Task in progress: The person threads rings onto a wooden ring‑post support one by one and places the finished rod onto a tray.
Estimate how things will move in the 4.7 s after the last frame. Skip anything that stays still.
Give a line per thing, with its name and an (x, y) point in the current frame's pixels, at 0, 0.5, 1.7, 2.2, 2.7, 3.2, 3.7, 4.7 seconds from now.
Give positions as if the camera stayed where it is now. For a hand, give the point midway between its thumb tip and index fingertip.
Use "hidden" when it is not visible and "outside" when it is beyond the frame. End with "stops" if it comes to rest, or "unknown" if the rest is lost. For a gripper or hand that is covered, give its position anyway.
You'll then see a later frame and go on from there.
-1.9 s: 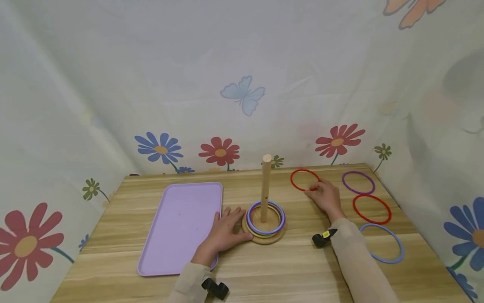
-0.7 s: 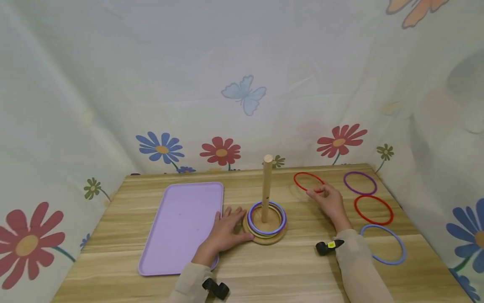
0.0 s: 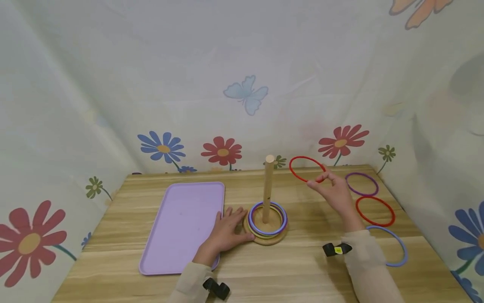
red plastic ring: (307, 169) (311, 162) (302, 149) (295, 150) (287, 154) (281, 162) (279, 171) (273, 187)
right hand: (306, 182) (313, 176) (310, 165) (304, 167) (296, 172) (290, 179) (287, 188) (279, 203)

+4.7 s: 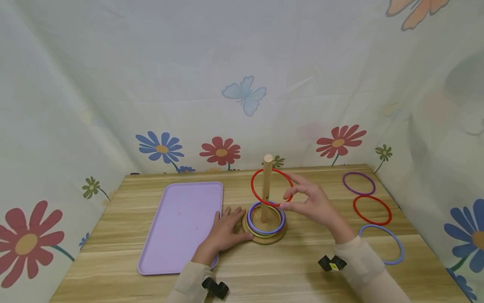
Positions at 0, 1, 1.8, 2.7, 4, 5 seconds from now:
red plastic ring: (271, 187) (269, 204) (267, 213) stops
light blue plastic ring: (382, 244) (382, 244) (382, 244) (382, 244) (380, 244) (371, 237)
right hand: (278, 203) (272, 215) (269, 222) (272, 213) (380, 245) (375, 249)

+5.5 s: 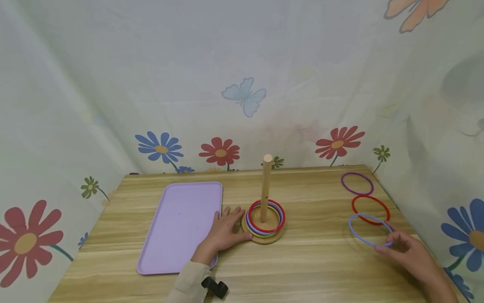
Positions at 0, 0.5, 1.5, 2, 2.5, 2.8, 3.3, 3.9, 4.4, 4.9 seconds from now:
light blue plastic ring: (371, 230) (367, 221) (350, 204) (346, 196) (345, 187) (345, 182) (340, 172) (333, 163) (326, 156) (311, 152)
right hand: (373, 241) (368, 231) (354, 215) (351, 207) (350, 200) (349, 193) (346, 185) (339, 177) (332, 170) (320, 166)

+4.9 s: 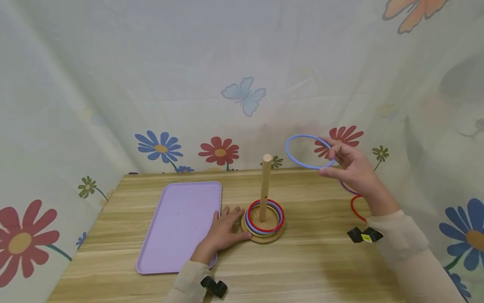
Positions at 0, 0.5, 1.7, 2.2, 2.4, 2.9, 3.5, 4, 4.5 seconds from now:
light blue plastic ring: (310, 151) (296, 150) (273, 165) (271, 174) (271, 176) (271, 186) (271, 192) (270, 198) (268, 203)
right hand: (319, 165) (305, 164) (282, 179) (280, 187) (279, 190) (279, 199) (277, 204) (275, 209) (274, 214)

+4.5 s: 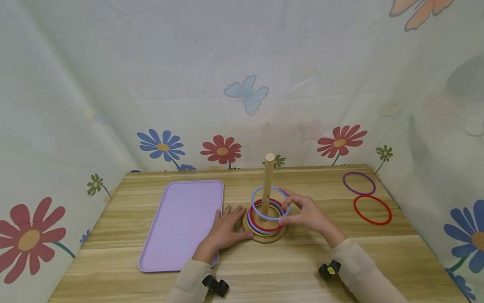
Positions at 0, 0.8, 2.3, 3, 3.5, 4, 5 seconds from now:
light blue plastic ring: (271, 203) (268, 211) stops
right hand: (276, 213) (273, 219) (342, 202) (367, 213) (365, 218) stops

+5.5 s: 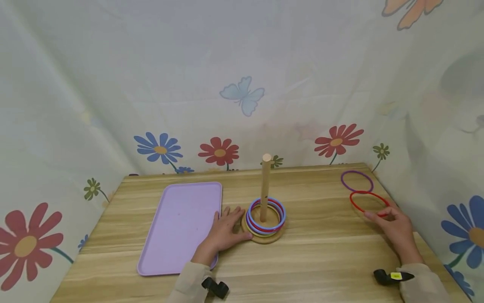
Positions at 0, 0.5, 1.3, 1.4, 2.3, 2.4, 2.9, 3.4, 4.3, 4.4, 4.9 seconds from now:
red plastic ring: (370, 203) (365, 200) (358, 192) (357, 190) (350, 180) (349, 178) (343, 170) (334, 163) (313, 152) (310, 149) (289, 150)
right hand: (364, 214) (359, 211) (352, 202) (352, 201) (347, 191) (347, 189) (341, 182) (334, 177) (317, 167) (314, 165) (295, 167)

